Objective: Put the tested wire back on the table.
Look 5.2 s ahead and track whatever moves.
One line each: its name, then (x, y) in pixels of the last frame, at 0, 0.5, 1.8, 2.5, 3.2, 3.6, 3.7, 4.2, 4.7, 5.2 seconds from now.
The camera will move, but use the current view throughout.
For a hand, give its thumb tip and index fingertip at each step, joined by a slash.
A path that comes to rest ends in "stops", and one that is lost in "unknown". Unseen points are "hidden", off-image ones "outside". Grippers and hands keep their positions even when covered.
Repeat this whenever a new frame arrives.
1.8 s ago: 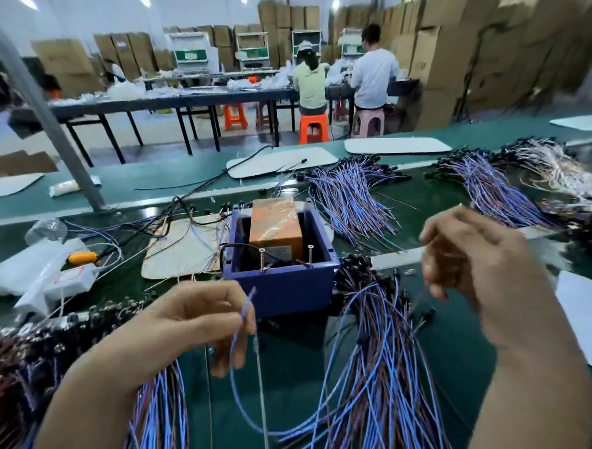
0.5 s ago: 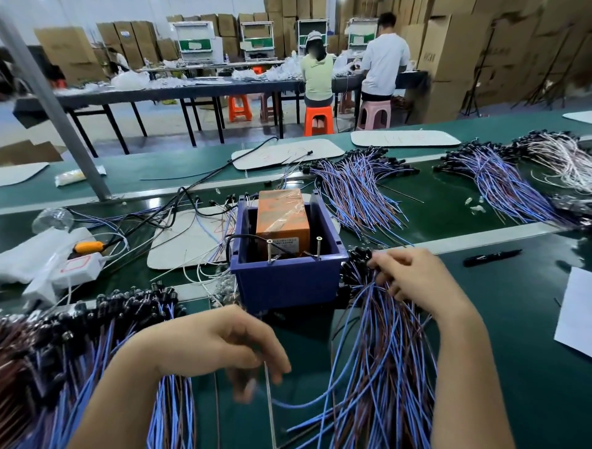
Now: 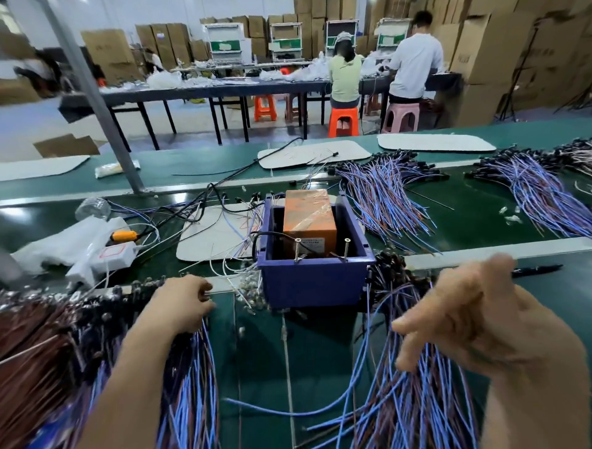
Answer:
blue and brown wire with small bulb: hidden hidden (382, 307) (307, 329) (356, 365) (363, 364) (363, 368) (370, 395) (375, 397) (370, 394)
left hand: (212, 300)/(211, 284) (202, 312)/(212, 306) (345, 279)/(349, 299) (310, 270)/(328, 278) (294, 275)/(311, 288) (292, 275)/(307, 295) (293, 275)/(307, 295) (292, 276)/(306, 297) (295, 280)/(308, 303) (289, 278)/(304, 301)

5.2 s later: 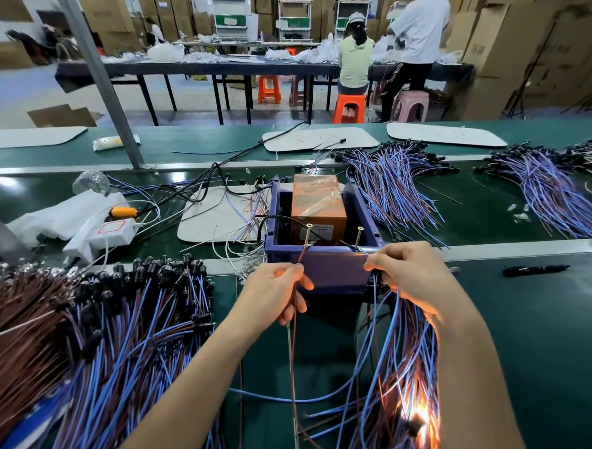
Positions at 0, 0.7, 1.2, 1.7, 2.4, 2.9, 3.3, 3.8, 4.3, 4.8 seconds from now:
blue and brown wire with small bulb: (375, 384) (345, 379) (308, 253) (403, 331) hidden hidden hidden hidden hidden hidden
blue and brown wire with small bulb: hidden hidden hidden hidden (187, 329) (324, 305) (365, 263) (350, 261) (334, 332) (342, 371)
left hand: (297, 264)/(311, 288) (363, 291)/(368, 313) unknown
right hand: (367, 260)/(364, 271) (332, 259)/(327, 268) (349, 327)/(342, 331) (431, 311)/(396, 303) (396, 294)/(383, 299) (312, 257)/(300, 270) (399, 219)/(373, 216) (413, 214)/(399, 212) (403, 265)/(421, 305) (335, 248)/(333, 254)

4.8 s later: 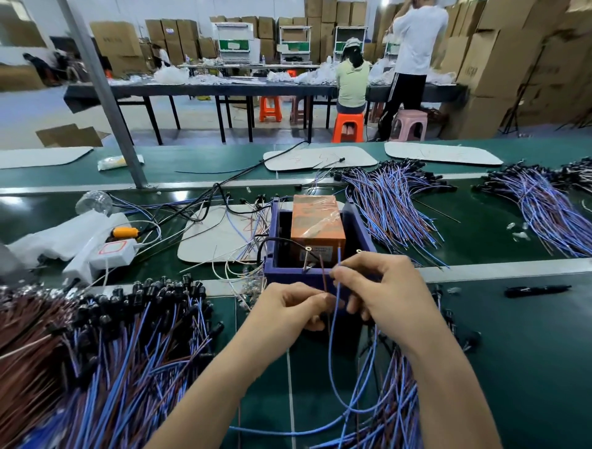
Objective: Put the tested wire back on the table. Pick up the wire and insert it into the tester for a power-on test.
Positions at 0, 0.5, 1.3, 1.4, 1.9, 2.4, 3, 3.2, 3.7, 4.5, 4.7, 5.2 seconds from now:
blue and brown wire with small bulb: (342, 400) (358, 405) (362, 410) (362, 411) (359, 412) (358, 414) (362, 415) (359, 422) (359, 424) (360, 424) (358, 425) (348, 443)
left hand: (329, 296)/(343, 303) (308, 289)/(320, 294) (304, 287)/(316, 293) (303, 289)/(315, 296) (297, 296)/(305, 307) (292, 298)/(301, 306) (295, 293)/(301, 308) (295, 293)/(300, 309) (295, 293)/(300, 309) (296, 292)/(302, 310) (306, 320)/(319, 332) (317, 359)/(329, 378)
right hand: (334, 271)/(332, 278) (366, 291)/(364, 303) (361, 290)/(354, 302) (361, 290)/(354, 300) (366, 289)/(357, 302) (362, 290)/(351, 291) (364, 289)/(351, 292) (377, 283)/(364, 279) (381, 277)/(374, 277) (378, 278)/(369, 276) (375, 272)/(361, 280) (393, 332)/(409, 337)

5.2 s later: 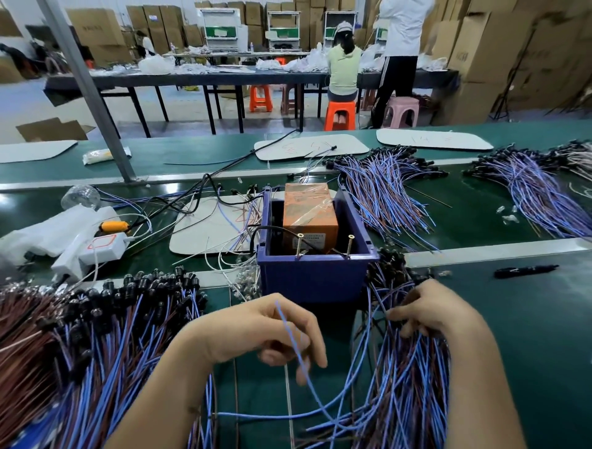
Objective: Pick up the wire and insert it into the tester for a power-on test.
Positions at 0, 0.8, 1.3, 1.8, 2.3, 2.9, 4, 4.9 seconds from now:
blue and brown wire with small bulb: (342, 421) (352, 366) stops
blue and brown wire with small bulb: hidden (186, 361) (318, 285) (356, 305) (283, 292) (320, 354) (306, 424) (316, 379)
left hand: (311, 343)/(324, 361) (221, 314)/(218, 305) (279, 319)/(315, 306) (333, 304)/(329, 326) (267, 235)/(291, 231) (324, 280)/(342, 286) (296, 281)/(306, 301) (300, 255)/(314, 259)
right hand: (387, 316)/(402, 320) (402, 246)/(401, 247) (295, 241)/(272, 257) (338, 229)/(363, 176) (275, 294)/(258, 308) (313, 258)/(314, 262) (362, 271)/(364, 281) (306, 290)/(305, 299)

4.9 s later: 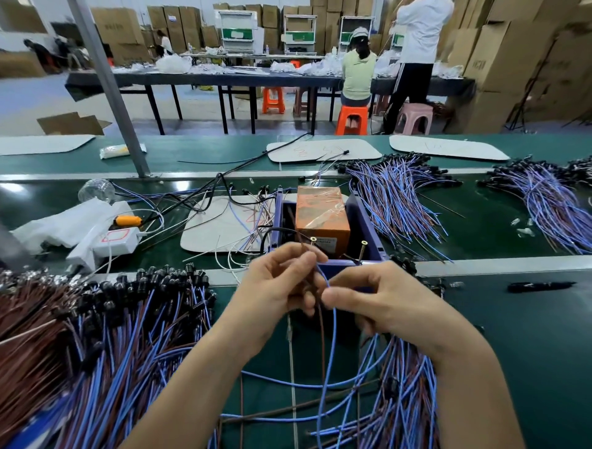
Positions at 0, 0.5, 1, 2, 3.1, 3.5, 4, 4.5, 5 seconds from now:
blue and brown wire with small bulb: (326, 384) (315, 249) (415, 351) hidden hidden hidden hidden hidden hidden
blue and brown wire with small bulb: hidden hidden hidden (307, 280) (320, 347) (340, 363) (367, 355) (332, 425) (326, 436)
left hand: (314, 258)/(327, 263) (188, 189)/(194, 185) (232, 249)/(235, 269) (302, 289)/(321, 278) (286, 233)/(305, 228) (311, 260)/(326, 263) (306, 256)/(331, 284) (319, 279)/(334, 313) (318, 281)/(333, 313)
right hand: (319, 294)/(316, 303) (372, 307)/(365, 314) (401, 298)/(401, 313) (316, 244)/(277, 279) (299, 317)/(296, 331) (323, 277)/(307, 259) (347, 259)/(344, 271) (369, 273)/(366, 285) (375, 275)/(369, 285)

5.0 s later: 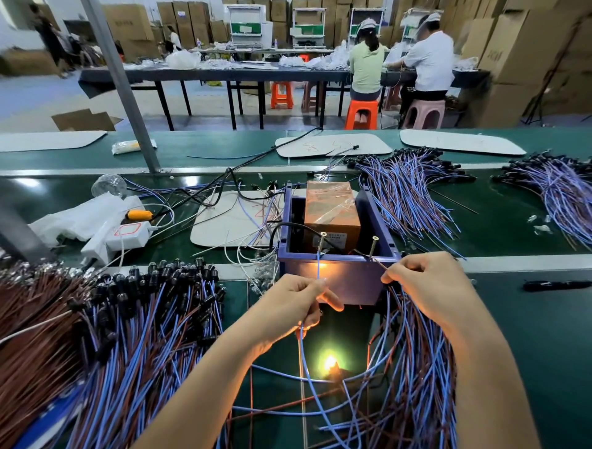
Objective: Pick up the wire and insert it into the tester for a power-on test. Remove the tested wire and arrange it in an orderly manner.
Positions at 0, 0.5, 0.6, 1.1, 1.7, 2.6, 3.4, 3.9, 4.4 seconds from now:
blue and brown wire with small bulb: (335, 431) (330, 428) (345, 419) (373, 381) (352, 392) (415, 352) hidden hidden hidden
blue and brown wire with small bulb: hidden hidden hidden hidden hidden hidden hidden (208, 344) (263, 316)
left hand: (328, 276)/(342, 309) (332, 278)/(348, 308) (343, 279)/(364, 292) (326, 262)/(345, 275) (313, 274)/(341, 268) (213, 278)/(222, 264) (214, 265)/(224, 258) (217, 264)/(225, 258) (292, 290)/(312, 276)
right hand: (386, 271)/(380, 281) (377, 267)/(371, 283) (357, 279)/(354, 296) (335, 280)/(342, 297) (337, 342)/(338, 335) (413, 262)/(408, 259) (206, 365)/(201, 348) (204, 367)/(201, 365) (330, 270)/(318, 268)

